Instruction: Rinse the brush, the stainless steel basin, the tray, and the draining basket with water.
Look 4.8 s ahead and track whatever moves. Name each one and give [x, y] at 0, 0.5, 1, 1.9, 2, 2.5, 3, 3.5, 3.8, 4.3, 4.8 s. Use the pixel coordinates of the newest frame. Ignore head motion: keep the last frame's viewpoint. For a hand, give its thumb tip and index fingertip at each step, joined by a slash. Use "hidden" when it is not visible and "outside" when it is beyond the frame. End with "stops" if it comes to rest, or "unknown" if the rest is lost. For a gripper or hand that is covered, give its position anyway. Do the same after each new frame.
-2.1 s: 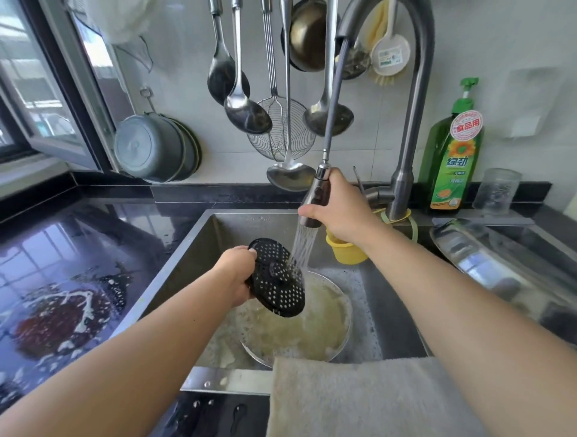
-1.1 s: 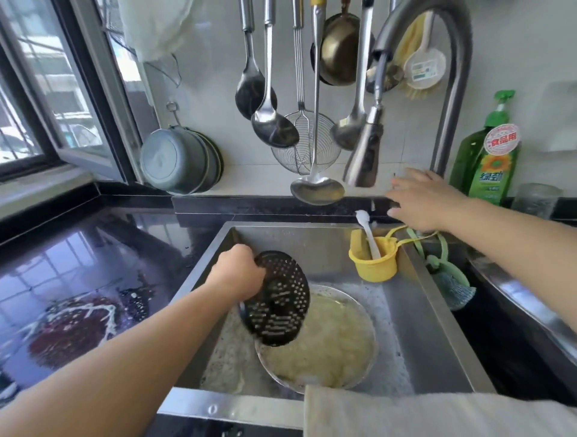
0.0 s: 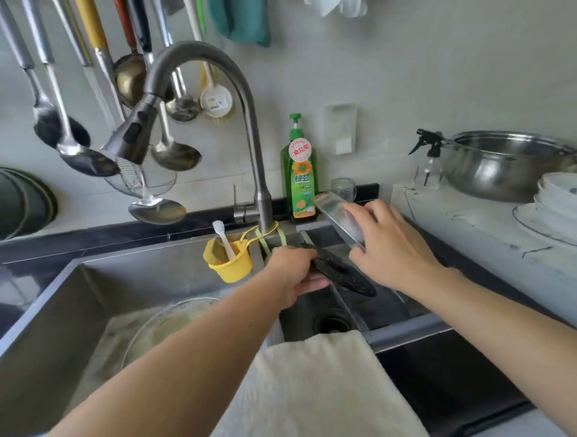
round stainless steel basin: [170, 330] [170, 330] [170, 330] [181, 335] [176, 334] [113, 320] [108, 287] [122, 309] [110, 307] [115, 326] [103, 305]
large stainless steel tray: [353, 231] [336, 253] [264, 254] stops
pull-out faucet spray head: [133, 132] [133, 132] [133, 132] [133, 132] [133, 132] [133, 132] [133, 132] [145, 150] [135, 243] [125, 229] [170, 248]
yellow plastic sink caddy: [229, 260] [229, 260] [226, 262] [225, 262] [224, 262] [215, 264] stops
left hand: [314, 255]/[319, 258] [260, 265]/[267, 272] [111, 350]/[110, 362] [119, 355]/[122, 368] [115, 348]/[119, 361] [104, 280]/[106, 287] [59, 279]/[55, 277] [70, 321]/[61, 309] [59, 326]/[57, 311] [69, 328]/[46, 327] [63, 295]/[56, 305]
right hand: [356, 246]/[348, 202] [332, 278]/[328, 227] [224, 256]/[230, 231] [234, 263]/[227, 247] [234, 263]/[229, 244] [229, 233]/[232, 225] [199, 193]/[208, 176] [135, 119]/[138, 130] [125, 225]/[132, 224] [117, 219]/[130, 208] [158, 237]/[167, 227]

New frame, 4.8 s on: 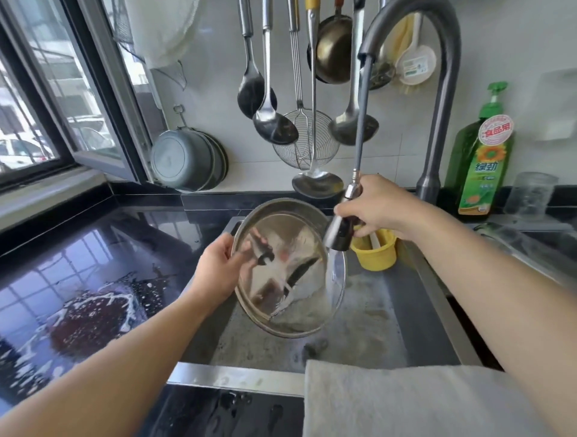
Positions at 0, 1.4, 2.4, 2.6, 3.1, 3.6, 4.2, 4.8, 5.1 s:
round stainless steel basin: [288, 268] [317, 287] [278, 296] [278, 300] [287, 280] [293, 289] [281, 275] [298, 294] [290, 290]
pull-out faucet spray head: [342, 225] [360, 230] [307, 207] [300, 215] [347, 233] [303, 217] [349, 220] [308, 216] [338, 209]
left hand: [244, 249]/[241, 257] [280, 241]/[279, 247] [267, 238]/[278, 219] [258, 239]/[268, 224] [255, 222]/[265, 217] [267, 231]/[279, 216] [260, 223]/[262, 203] [271, 238]/[280, 227] [264, 226]/[275, 214]
right hand: [336, 212]/[343, 203] [357, 217]/[360, 206] [307, 195]/[311, 182] [306, 201]/[306, 196] [346, 216]/[349, 208] [306, 201]/[310, 194] [345, 206]/[353, 195] [310, 200]/[314, 191] [335, 196]/[346, 180]

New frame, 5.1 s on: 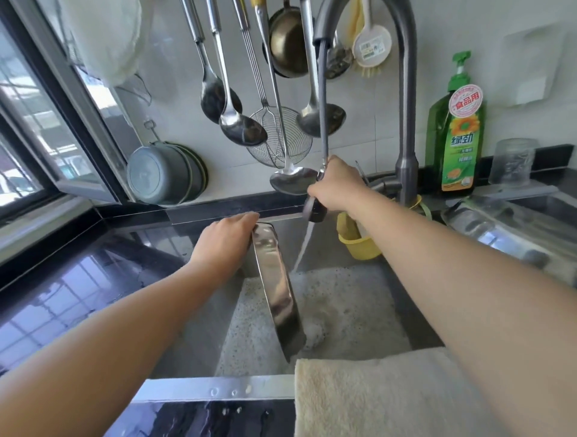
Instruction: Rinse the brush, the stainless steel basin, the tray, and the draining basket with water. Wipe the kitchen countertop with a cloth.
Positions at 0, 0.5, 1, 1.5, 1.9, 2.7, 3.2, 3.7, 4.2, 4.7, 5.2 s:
round stainless steel basin: [279, 291] [280, 273] [268, 292] [284, 303] [293, 292] [275, 284] [264, 244] [295, 270] [475, 175] [551, 236] [510, 234]
pull-out faucet spray head: [316, 203] [354, 218] [332, 211] [276, 206] [274, 212] [300, 204] [302, 92] stops
left hand: [243, 230]/[254, 217] [259, 216]/[267, 204] [245, 232]/[246, 233] [244, 254]/[246, 255] [254, 241]/[261, 245] [236, 240]/[236, 243] [236, 217]/[247, 211] [241, 250]/[242, 263] [390, 174]/[408, 182] [504, 249]/[535, 233] [367, 285]/[366, 275]
right hand: [310, 189]/[319, 172] [345, 205]/[352, 194] [326, 197]/[336, 184] [276, 193]/[282, 177] [277, 198]/[280, 184] [293, 190]/[306, 176] [367, 186]/[358, 180] [402, 175]/[394, 168] outside outside outside

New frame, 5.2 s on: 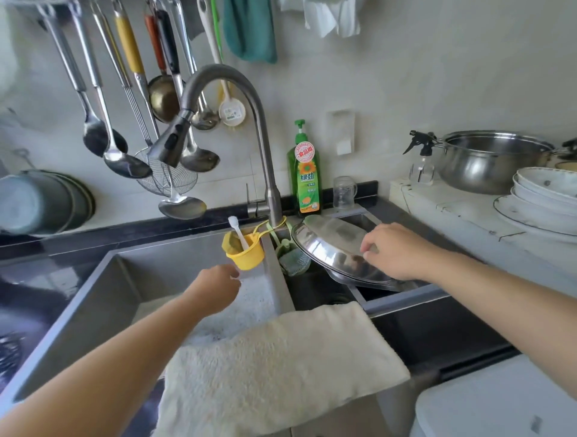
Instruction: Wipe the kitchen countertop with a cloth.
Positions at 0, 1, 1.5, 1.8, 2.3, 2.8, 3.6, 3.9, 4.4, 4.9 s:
beige cloth: [279, 369] [174, 393] outside outside outside [10, 338] [15, 359] [65, 290] [8, 292] outside
left hand: [233, 285]/[236, 279] [141, 430]/[138, 377] outside outside outside outside outside [42, 284]/[50, 277] outside outside
right hand: [366, 249]/[361, 254] [186, 402]/[182, 357] outside outside outside outside/[23, 323] [4, 334]/outside [58, 271]/[79, 265] outside/[14, 276] outside

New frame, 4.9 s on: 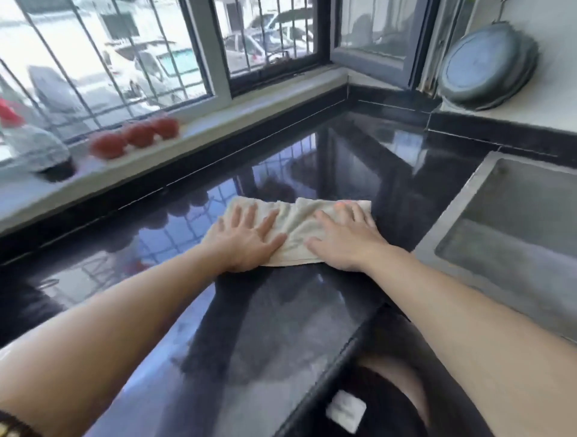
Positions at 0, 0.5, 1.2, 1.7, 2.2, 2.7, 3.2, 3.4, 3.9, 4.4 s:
beige cloth: [292, 232] [526, 353] [351, 255] [430, 155] [336, 155] [245, 301] [394, 282] [549, 360] outside outside
left hand: [284, 233]/[275, 208] [546, 360]/[501, 292] [350, 241]/[314, 215] [430, 149]/[413, 136] [325, 146]/[316, 137] [228, 297]/[212, 261] [432, 285]/[411, 241] outside/[531, 291] outside outside
right hand: [308, 236]/[317, 209] outside [387, 263]/[385, 237] [453, 152]/[465, 144] [346, 158]/[354, 147] [262, 315]/[270, 265] [450, 292]/[449, 276] outside outside outside

